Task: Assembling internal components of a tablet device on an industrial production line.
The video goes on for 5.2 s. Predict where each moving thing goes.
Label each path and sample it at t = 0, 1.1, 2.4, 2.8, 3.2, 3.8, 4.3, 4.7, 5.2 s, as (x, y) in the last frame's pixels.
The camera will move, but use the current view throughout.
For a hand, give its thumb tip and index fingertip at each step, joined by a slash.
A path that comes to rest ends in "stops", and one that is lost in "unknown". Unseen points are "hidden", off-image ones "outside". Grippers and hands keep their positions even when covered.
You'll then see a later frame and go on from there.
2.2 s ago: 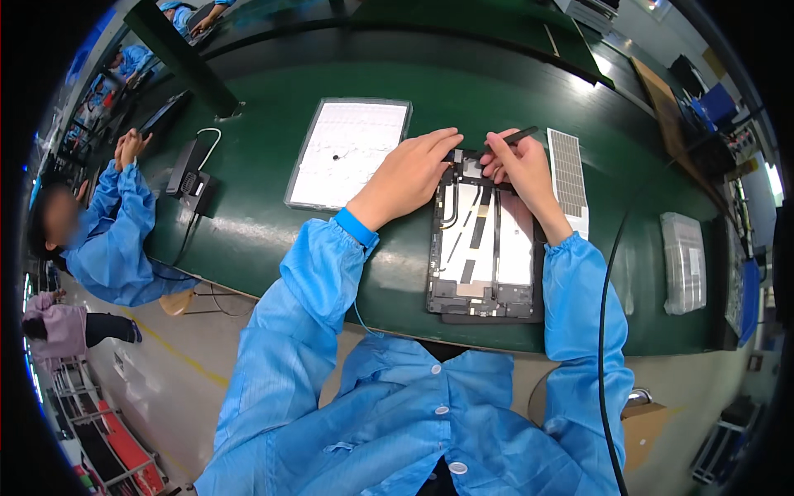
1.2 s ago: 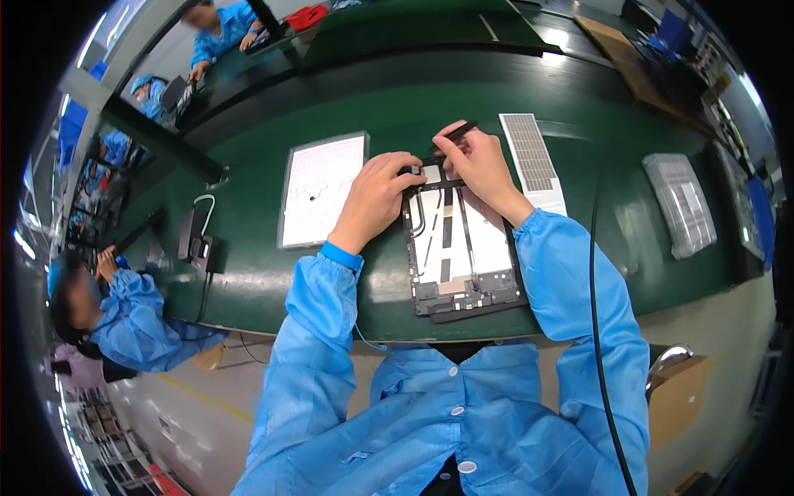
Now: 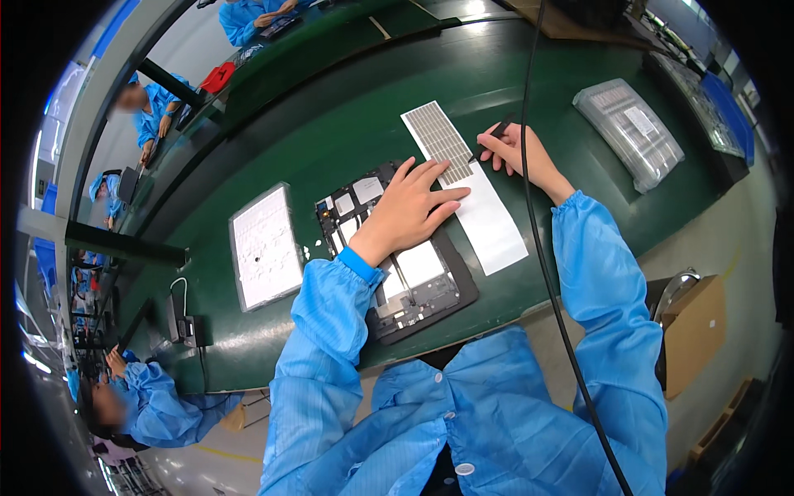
opened tablet on black foam pad: (397, 258) (397, 258) (397, 258) (359, 195) (325, 98) (261, 137) stops
black tweezers: (491, 139) (404, 141) (439, 186) (461, 121) (380, 54) (491, 109) (484, 124) (455, 155) (414, 212)
small black camera module: (257, 259) (257, 259) (257, 259) (257, 259) (257, 259) (251, 255) (247, 251) (269, 234) (379, 220)
left hand: (454, 200)/(465, 190) (366, 198)/(364, 181) (365, 224)/(369, 205) (355, 217)/(338, 190) (384, 231)/(374, 205) (270, 241)/(261, 241) (243, 238)/(244, 241) (259, 223)/(263, 224) (359, 205)/(371, 212)
right hand: (479, 136)/(480, 143) (388, 142)/(395, 152) (432, 186)/(425, 180) (431, 141)/(441, 118) (363, 66)/(371, 53) (471, 107)/(468, 103) (465, 125)/(460, 117) (435, 157)/(427, 145) (389, 231)/(391, 212)

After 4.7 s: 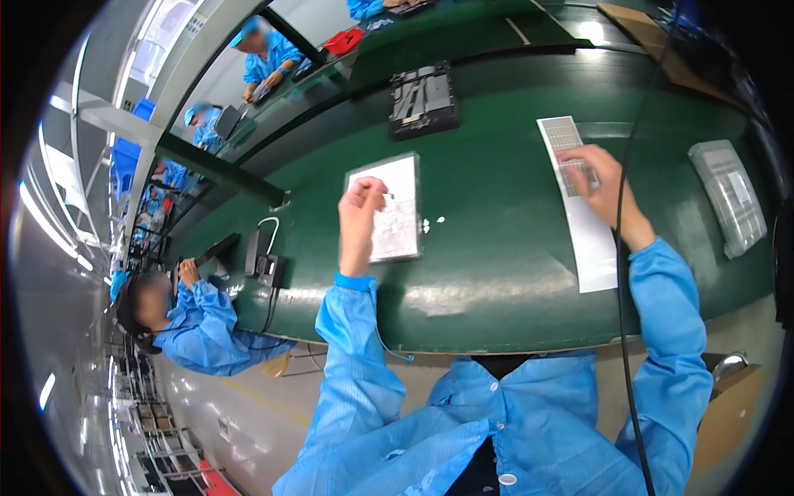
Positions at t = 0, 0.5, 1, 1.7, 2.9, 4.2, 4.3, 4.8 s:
opened tablet on black foam pad: hidden hidden hidden hidden (390, 54) (495, 100) (503, 164) (501, 229)
black tweezers: (588, 174) (543, 215) (538, 212) (550, 205) (526, 119) hidden hidden (533, 125)
small black camera module: (391, 195) (510, 212) hidden hidden (517, 250) (417, 200) (404, 191) (492, 217)
left hand: (382, 182)/(385, 184) (491, 193)/(500, 203) (495, 199)/(502, 207) (518, 213)/(512, 186) (510, 247)/(510, 245) (416, 207)/(420, 204) (406, 198)/(410, 194) (484, 219)/(482, 215)
right hand: (569, 170)/(565, 156) (516, 226)/(524, 208) (516, 222)/(524, 209) (527, 205)/(535, 202) (511, 122)/(508, 124) (527, 11)/(515, 13) (521, 46)/(511, 56) (528, 142)/(509, 137)

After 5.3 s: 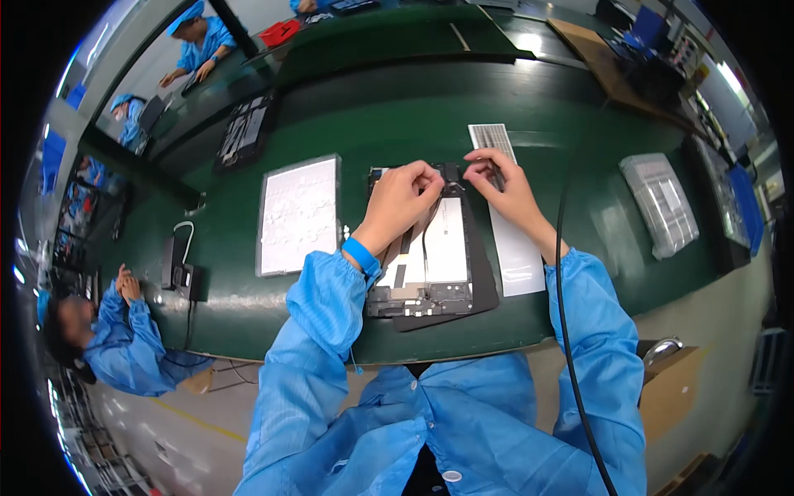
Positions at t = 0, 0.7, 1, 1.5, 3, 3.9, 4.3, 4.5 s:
opened tablet on black foam pad: (426, 246) (426, 246) (426, 246) (426, 246) (426, 246) (426, 246) (426, 246) (435, 274)
black tweezers: (495, 171) (470, 184) (469, 175) hidden (547, 181) (569, 187) (533, 174) (515, 173)
left hand: (436, 184)/(430, 184) (432, 196)/(425, 198) (433, 200)/(430, 198) (425, 192)/(422, 188) (499, 212)/(511, 211) (448, 185)/(454, 159) (417, 199)/(406, 174) (405, 231)/(392, 182)
right hand: (469, 176)/(465, 157) (447, 192)/(448, 166) (445, 187)/(448, 163) (432, 191)/(442, 157) (543, 173)/(533, 175) (574, 172)/(565, 166) (540, 158)/(527, 158) (447, 157)/(441, 160)

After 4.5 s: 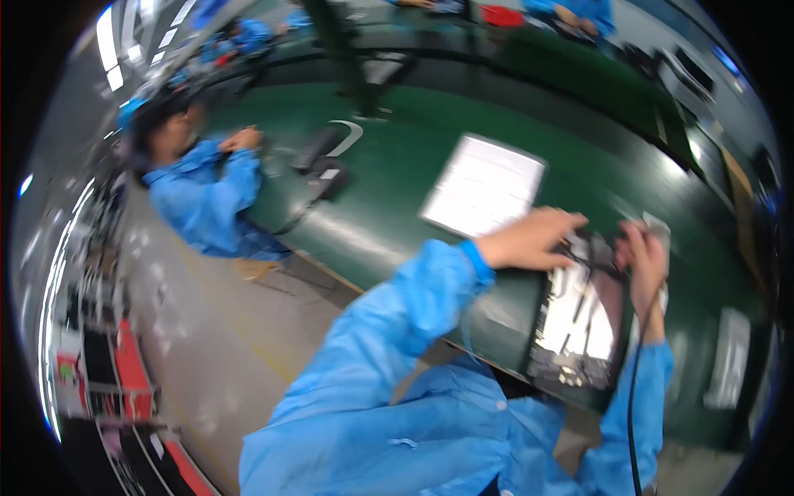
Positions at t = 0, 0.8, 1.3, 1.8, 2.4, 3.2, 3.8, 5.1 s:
black tweezers: (658, 273) (609, 230) (607, 226) (630, 223) (670, 290) (671, 267) (629, 241) (633, 290)
left hand: (570, 265)/(581, 219) (559, 263)/(571, 239) (559, 260)/(570, 247) (560, 256)/(570, 249) (631, 311)/(638, 306) (630, 291)/(633, 283) (595, 255)/(599, 252) (589, 266)/(599, 261)
right hand: (631, 229)/(622, 227) (599, 221)/(597, 229) (595, 219)/(593, 229) (626, 221)/(623, 220) (673, 283)/(667, 282) (672, 258)/(663, 259) (627, 231)/(619, 240) (629, 286)/(630, 280)

